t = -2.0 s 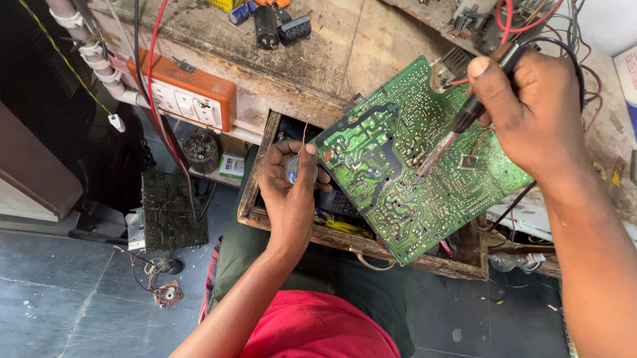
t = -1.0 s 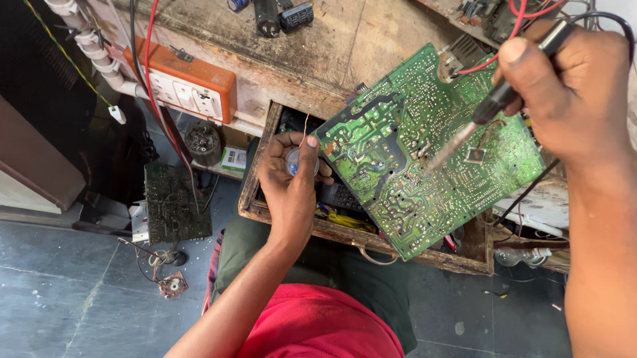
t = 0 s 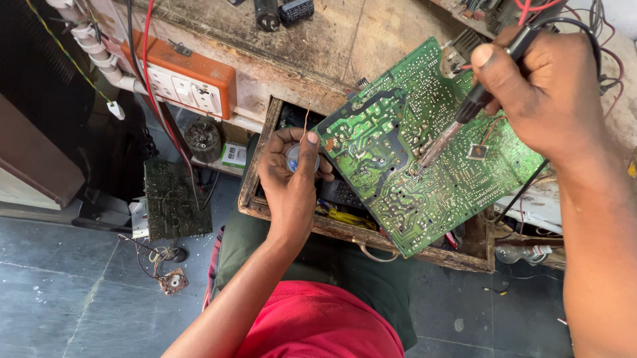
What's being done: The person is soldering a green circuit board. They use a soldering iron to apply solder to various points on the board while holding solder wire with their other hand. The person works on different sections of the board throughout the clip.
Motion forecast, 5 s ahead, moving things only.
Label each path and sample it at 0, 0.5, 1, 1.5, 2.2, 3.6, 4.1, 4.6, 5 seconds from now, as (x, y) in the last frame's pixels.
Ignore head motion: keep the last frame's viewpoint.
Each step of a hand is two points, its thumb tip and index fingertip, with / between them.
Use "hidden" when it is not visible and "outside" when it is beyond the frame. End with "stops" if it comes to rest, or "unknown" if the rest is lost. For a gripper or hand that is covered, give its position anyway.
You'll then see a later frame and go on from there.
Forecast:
black-handled soldering iron: (474, 103) (484, 101) (474, 102) (473, 102) (458, 108) (486, 253) (460, 264) (453, 261) (431, 266)
small blue-white spool of copper wick: (295, 157) (295, 157) (294, 157) (294, 157) (297, 158) (378, 198) (377, 193) (373, 192) (378, 197)
left hand: (311, 134)/(310, 137) (312, 134)/(310, 137) (312, 134)/(310, 137) (312, 134)/(309, 138) (314, 135)/(312, 137) (397, 194)/(396, 190) (396, 190)/(392, 189) (394, 188)/(390, 189) (397, 191)/(397, 188)
right hand: (480, 54)/(485, 82) (496, 45)/(498, 78) (480, 52)/(484, 80) (479, 56)/(484, 81) (452, 68)/(469, 93) (495, 275)/(518, 263) (458, 281)/(488, 265) (453, 282)/(480, 265) (423, 280)/(456, 269)

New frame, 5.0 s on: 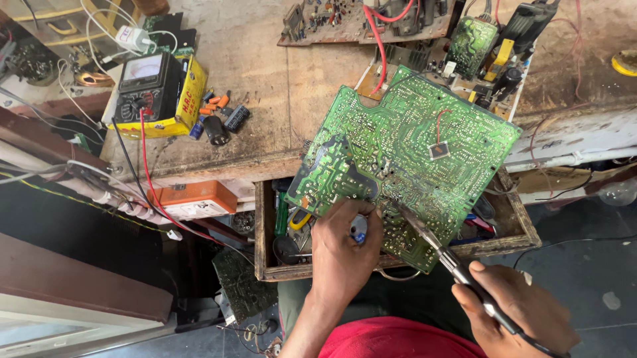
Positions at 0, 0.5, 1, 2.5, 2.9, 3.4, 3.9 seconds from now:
black-handled soldering iron: (455, 266) (455, 258) (454, 258) (459, 154) (495, 175) (488, 236) (485, 242)
small blue-white spool of copper wick: (358, 228) (357, 228) (355, 227) (252, 222) (277, 222) (283, 221) (285, 221)
left hand: (374, 214)/(371, 213) (374, 211)/(371, 210) (373, 211)/(369, 210) (261, 199)/(264, 202) (281, 198)/(284, 202) (292, 199)/(294, 198) (295, 200)/(298, 199)
right hand: (456, 283)/(477, 261) (454, 279)/(477, 252) (456, 277)/(476, 254) (480, 114)/(475, 143) (532, 150)/(524, 166) (513, 241)/(529, 229) (518, 253)/(531, 233)

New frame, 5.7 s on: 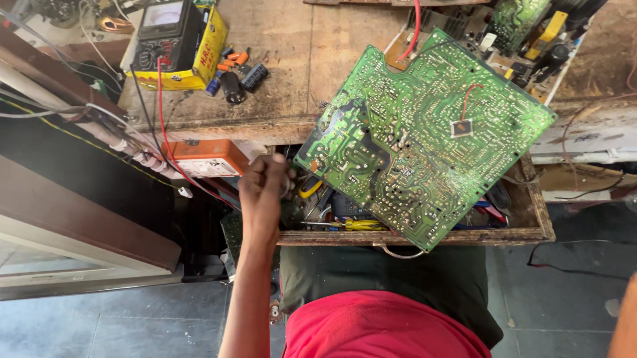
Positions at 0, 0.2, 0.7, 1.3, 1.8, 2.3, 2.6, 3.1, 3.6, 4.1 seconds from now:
black-handled soldering iron: hidden hidden hidden (504, 274) (532, 277) (633, 252) outside outside outside hidden
small blue-white spool of copper wick: (284, 185) (281, 195) (284, 193) (411, 304) (424, 306) (496, 271) hidden hidden hidden hidden
left hand: (281, 159)/(289, 167) (275, 159)/(290, 165) (285, 164)/(284, 162) (445, 301)/(441, 297) (471, 303)/(473, 304) (549, 275)/(543, 272) outside outside outside outside
right hand: outside/(626, 216) outside/(629, 201) (624, 165)/(605, 157) (499, 314)/(516, 295) (511, 312)/(544, 304) (606, 271)/outside outside outside outside outside

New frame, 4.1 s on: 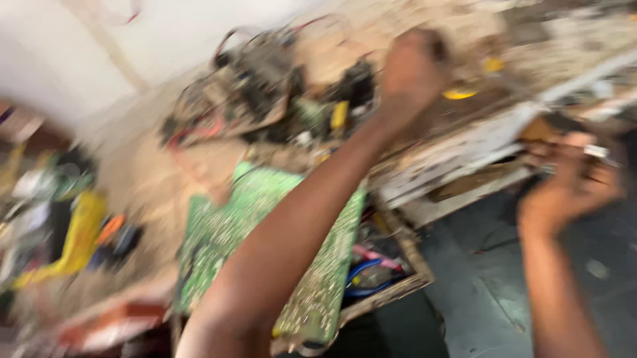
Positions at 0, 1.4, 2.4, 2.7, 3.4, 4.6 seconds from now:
black-handled soldering iron: hidden (383, 355) (380, 344) (379, 349) outside outside
left hand: (450, 59)/(447, 57) (289, 327)/(284, 326) (285, 324)/(281, 321) stops
right hand: (566, 136)/(561, 139) outside/(398, 346) (392, 357)/(390, 334) outside/(390, 334) outside outside/(375, 355)

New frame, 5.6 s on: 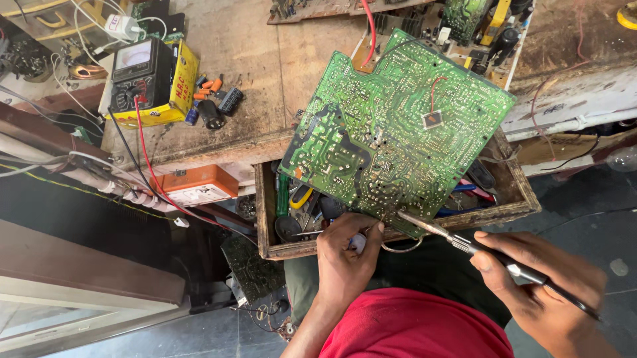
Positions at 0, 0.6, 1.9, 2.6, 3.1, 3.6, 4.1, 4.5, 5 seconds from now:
black-handled soldering iron: (478, 251) (475, 253) (516, 225) (493, 236) (482, 241) (486, 243) (476, 250) (477, 253) (471, 265)
small blue-white spool of copper wick: (357, 243) (359, 244) (223, 307) (296, 218) (306, 215) stops
left hand: (378, 226)/(376, 222) (380, 227)/(378, 224) (228, 285)/(226, 287) (306, 191)/(305, 192) (325, 194)/(323, 195) (324, 194)/(324, 195) (326, 196)/(325, 197) stops
right hand: (478, 253)/(486, 233) (480, 260)/(492, 237) (540, 229)/(532, 231) (529, 232)/(511, 237) (512, 239)/(497, 235) (519, 240)/(503, 240) (508, 245)/(493, 244) (507, 253)/(492, 251) (504, 266)/(481, 265)

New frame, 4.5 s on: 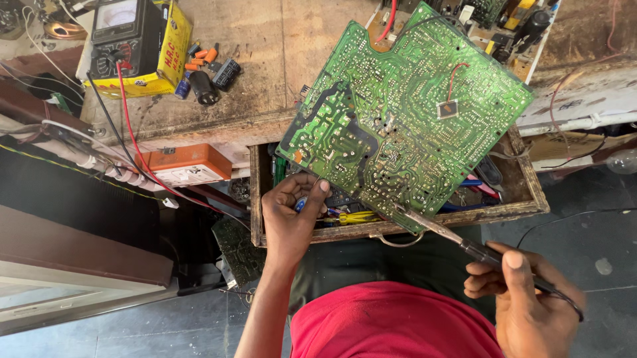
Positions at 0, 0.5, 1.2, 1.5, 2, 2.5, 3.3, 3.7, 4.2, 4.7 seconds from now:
black-handled soldering iron: (478, 251) (469, 262) (468, 265) (473, 253) (464, 252) (458, 254) (460, 252) (459, 257) (454, 264) (457, 263)
small blue-white spool of copper wick: (303, 205) (303, 205) (302, 204) (301, 205) (355, 252) (413, 303) (438, 294) (439, 298) (442, 304) (446, 310)
left hand: (325, 184)/(324, 185) (326, 184)/(325, 188) (325, 186)/(324, 189) (325, 185)/(322, 188) (405, 266)/(403, 261) (430, 269)/(428, 294) (457, 259)/(457, 263) (458, 264)/(459, 266) (466, 276)/(464, 268) (472, 276)/(469, 264)
right hand: (511, 253)/(494, 250) (503, 265)/(479, 263) (508, 271)/(480, 268) (503, 256)/(481, 253) (495, 260)/(477, 254) (493, 264)/(482, 262) (486, 265)/(473, 275) (490, 279)/(475, 277) (482, 280)/(463, 282) (494, 293)/(467, 316)

